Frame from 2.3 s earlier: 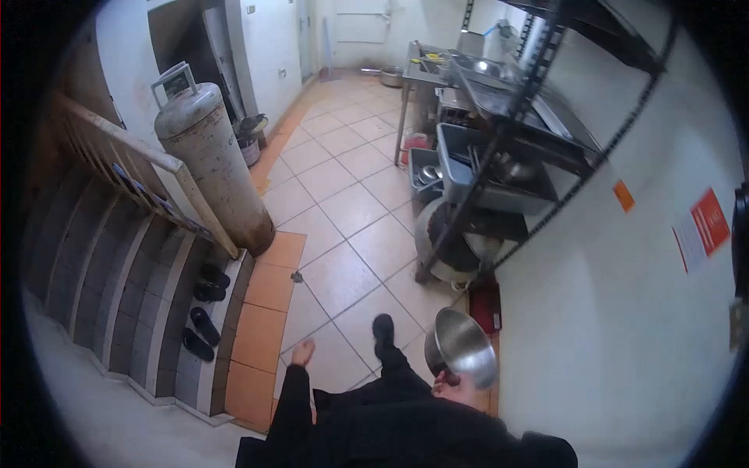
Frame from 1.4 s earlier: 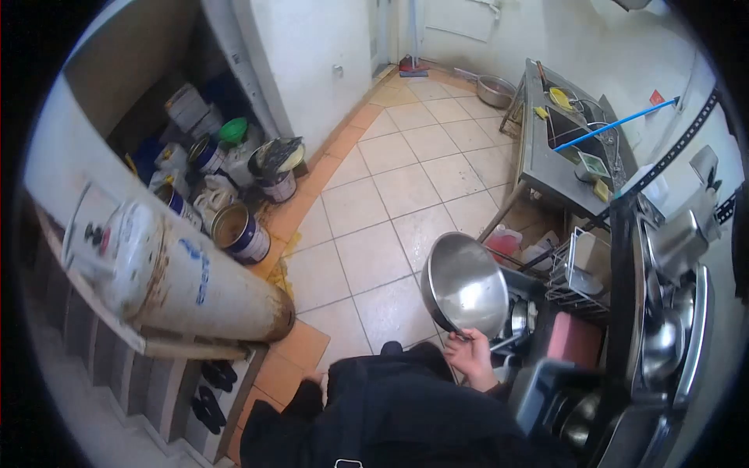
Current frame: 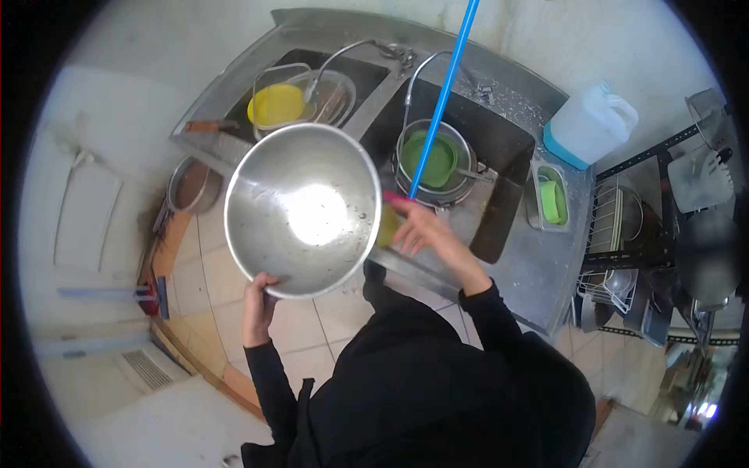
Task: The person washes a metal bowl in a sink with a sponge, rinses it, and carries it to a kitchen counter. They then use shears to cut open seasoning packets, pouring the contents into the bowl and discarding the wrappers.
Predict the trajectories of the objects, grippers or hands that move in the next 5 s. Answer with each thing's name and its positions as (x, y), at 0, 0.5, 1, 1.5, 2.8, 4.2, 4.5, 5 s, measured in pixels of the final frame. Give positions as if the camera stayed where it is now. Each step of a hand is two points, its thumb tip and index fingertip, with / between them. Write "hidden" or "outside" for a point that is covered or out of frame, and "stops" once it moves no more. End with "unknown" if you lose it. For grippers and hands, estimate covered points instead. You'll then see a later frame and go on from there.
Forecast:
large metal bowl: (303, 211) (325, 138) (348, 97) (349, 105) (352, 115) (336, 97) stops
green scouring sponge: (552, 201) (552, 201) (552, 201) (552, 201) (552, 199) (310, 116) (326, 85) (312, 111)
flexible gooseneck faucet: (424, 66) (430, 65) (418, 50) (426, 53) stops
left hand: (272, 276)/(278, 273) (279, 152)/(290, 167) (314, 100)/(321, 111) (309, 114)/(316, 124) (307, 124)/(308, 123) (305, 112)/(303, 93) (303, 112)/(303, 90) (305, 109)/(308, 87)
right hand: (410, 214)/(397, 208) (404, 78)/(416, 78) (405, 52)/(401, 55) (403, 112)/(410, 104) (553, 193)/(561, 190) (310, 108)/(311, 104) (324, 82)/(327, 78) (312, 109)/(314, 103)

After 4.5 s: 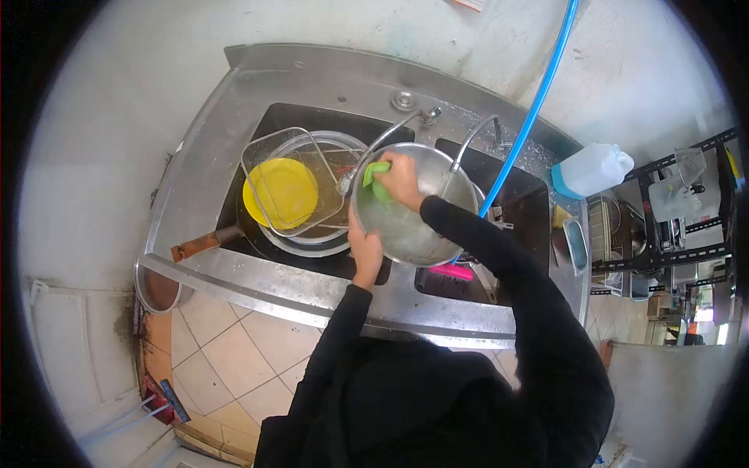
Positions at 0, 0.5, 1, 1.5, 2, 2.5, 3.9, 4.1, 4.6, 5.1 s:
green scouring sponge: (376, 177) (367, 214) (427, 184) (432, 229) (432, 227) (414, 252) (438, 168) (428, 166) (439, 177) (421, 182)
left hand: (373, 227)/(358, 192) (370, 221)/(359, 185) (359, 206)/(357, 178) (359, 208)/(353, 180) (361, 206)/(354, 183) (369, 205)/(360, 179) (366, 204)/(363, 178) stops
right hand: (377, 174)/(378, 168) (371, 215)/(370, 205) (438, 196)/(437, 193) (437, 235)/(441, 233) (440, 232)/(435, 231) (420, 253)/(418, 251) (445, 182)/(443, 158) (439, 182)/(436, 163) (444, 185)/(439, 167) (415, 198)/(415, 191)

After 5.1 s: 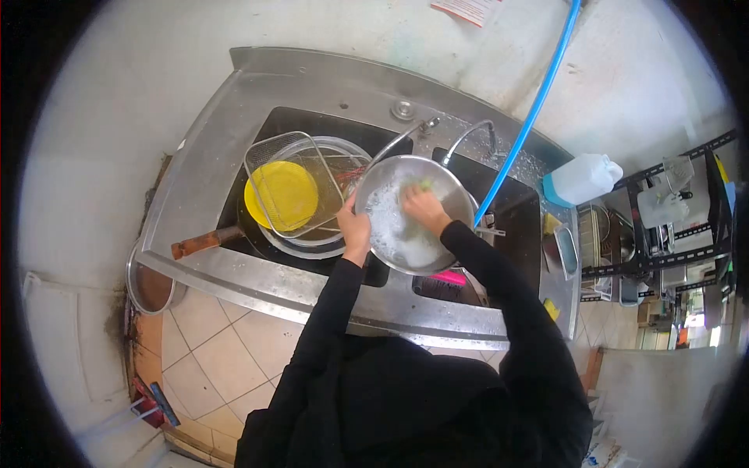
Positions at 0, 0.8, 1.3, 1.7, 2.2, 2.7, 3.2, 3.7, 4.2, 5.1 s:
large metal bowl: (413, 215) (423, 221) (435, 221) (497, 227) (503, 217) (415, 207) (428, 198) (439, 200) (433, 200) (431, 199)
green scouring sponge: (419, 188) (377, 194) (456, 246) (471, 289) (491, 282) (566, 251) stops
left hand: (364, 208)/(362, 182) (372, 215)/(367, 189) (393, 204)/(398, 171) (477, 209)/(512, 191) (469, 218)/(505, 214) (376, 202)/(375, 174) (386, 191)/(385, 161) (394, 183)/(399, 154) (385, 190)/(386, 162) (382, 193)/(382, 164)
right hand: (414, 203)/(414, 197) (376, 207)/(382, 196) (474, 242)/(469, 236) (490, 298)/(488, 282) (510, 288)/(515, 274) (496, 210)/(487, 205) (415, 210)/(415, 207) (426, 218)/(430, 216) (415, 217)/(416, 216) (405, 188)/(406, 189)

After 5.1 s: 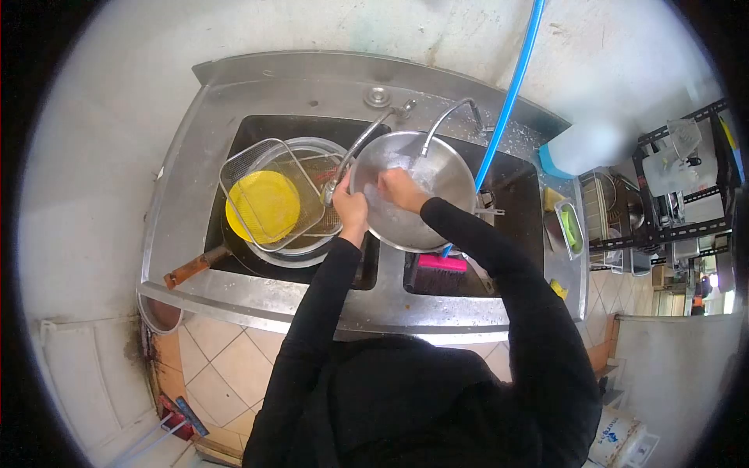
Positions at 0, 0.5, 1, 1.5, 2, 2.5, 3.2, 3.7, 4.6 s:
right hand: (385, 182)/(387, 183) (420, 182)/(421, 178) (421, 174)/(420, 164) (429, 173)/(422, 164) (437, 189)/(436, 186) (439, 197)/(443, 193) (429, 200)/(427, 189) (415, 216)/(417, 214) (433, 223)/(434, 219)

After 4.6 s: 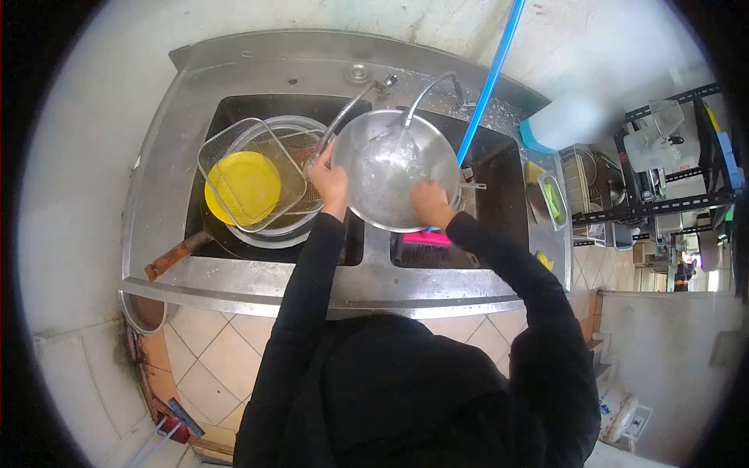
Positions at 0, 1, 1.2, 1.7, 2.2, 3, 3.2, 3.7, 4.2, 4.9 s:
large metal bowl: (396, 171) (395, 172) (395, 173) (443, 213) (502, 212) (407, 198) (402, 192) (399, 194) (402, 194) (398, 201)
green scouring sponge: (554, 200) (554, 200) (554, 200) (554, 200) (554, 200) (554, 200) (554, 200) (554, 200) (564, 202) (533, 184)
left hand: (336, 165)/(334, 137) (337, 167)/(336, 137) (342, 164)/(338, 137) (411, 207)/(405, 183) (454, 244)/(459, 244) (370, 230)/(369, 221) (365, 226)/(363, 214) (363, 229)/(361, 221) (358, 221)/(337, 188) (352, 225)/(332, 187)
right hand: (417, 196)/(418, 192) (398, 219)/(399, 218) (428, 208)/(428, 197) (491, 221)/(490, 210) (499, 196)/(513, 165) (555, 199)/(556, 198) (551, 199)/(555, 196) (549, 202)/(549, 199) (569, 193)/(572, 194) (524, 162)/(518, 168)

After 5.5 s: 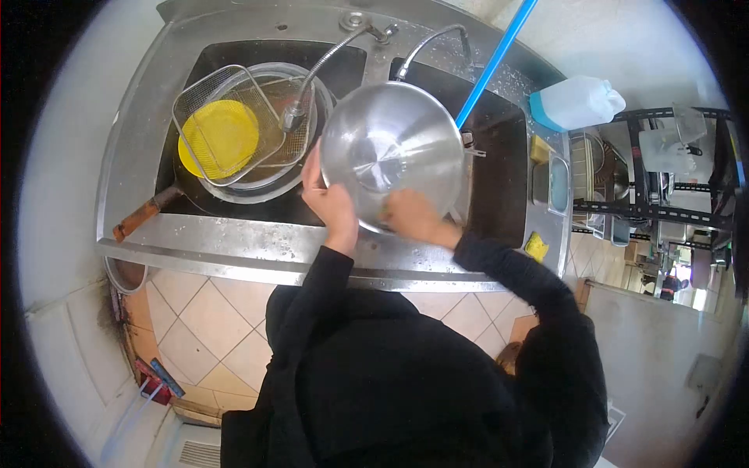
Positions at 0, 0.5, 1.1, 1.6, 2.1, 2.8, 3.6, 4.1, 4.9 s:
large metal bowl: (392, 157) (386, 159) (377, 161) (383, 168) (385, 166) (371, 163) (370, 171) stops
green scouring sponge: (390, 214) (398, 209) (408, 207) (387, 228) (381, 221) (369, 220) (367, 234) (364, 232) (408, 218)
left hand: (335, 171)/(321, 137) (334, 170)/(320, 134) (322, 175)/(307, 134) (324, 177)/(316, 136) (327, 175)/(325, 131) (309, 176)/(299, 134) (307, 179)/(299, 133) (310, 174)/(306, 129) (306, 176)/(300, 133)
right hand: (397, 210)/(399, 204) (402, 201)/(404, 202) (415, 197)/(410, 196) (401, 221)/(394, 221) (395, 221)/(392, 213) (385, 216)/(373, 215) (387, 248)/(378, 228) (381, 243)/(378, 224) (400, 240)/(387, 232)

